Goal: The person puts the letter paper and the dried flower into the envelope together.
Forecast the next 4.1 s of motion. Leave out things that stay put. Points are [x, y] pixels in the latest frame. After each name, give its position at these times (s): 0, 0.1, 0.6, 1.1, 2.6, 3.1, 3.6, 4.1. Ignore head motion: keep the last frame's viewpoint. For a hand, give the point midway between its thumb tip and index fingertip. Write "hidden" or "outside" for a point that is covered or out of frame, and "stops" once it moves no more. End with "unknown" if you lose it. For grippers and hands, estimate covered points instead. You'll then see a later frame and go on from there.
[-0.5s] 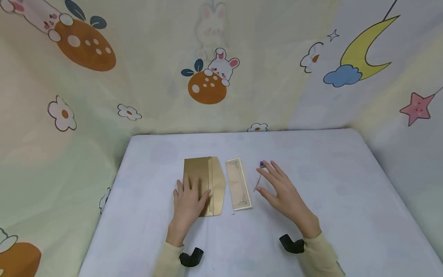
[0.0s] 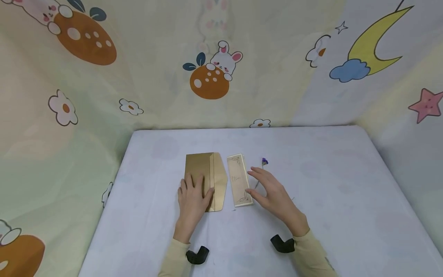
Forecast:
left hand: [209, 182] [209, 183] [209, 185] [209, 187] [210, 189] [215, 198] stops
right hand: [250, 184] [247, 185] [229, 185] [218, 191] [217, 195] [217, 195] [218, 199] [231, 186]

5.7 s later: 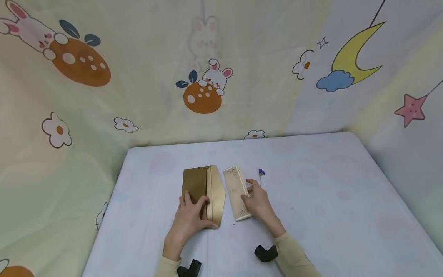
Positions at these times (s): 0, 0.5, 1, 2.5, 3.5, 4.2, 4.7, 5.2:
folded cream letter paper: [237, 193] [235, 188] [224, 193] [211, 196] [207, 196] hidden hidden hidden
right hand: [246, 189] [242, 187] [231, 191] [215, 202] [208, 202] [208, 200] [209, 201] [248, 185]

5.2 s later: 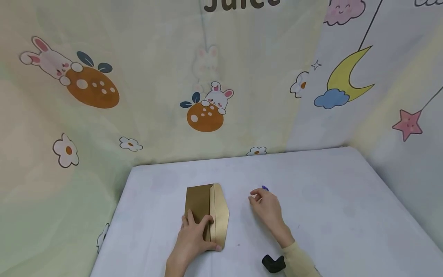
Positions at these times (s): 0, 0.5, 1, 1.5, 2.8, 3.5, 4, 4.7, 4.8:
purple dried flower: [265, 202] [265, 202] [264, 202] [266, 199] [224, 211] [214, 217] hidden hidden hidden
right hand: [251, 199] [268, 201] [269, 205] [268, 199] [223, 214] [215, 220] [211, 216] stops

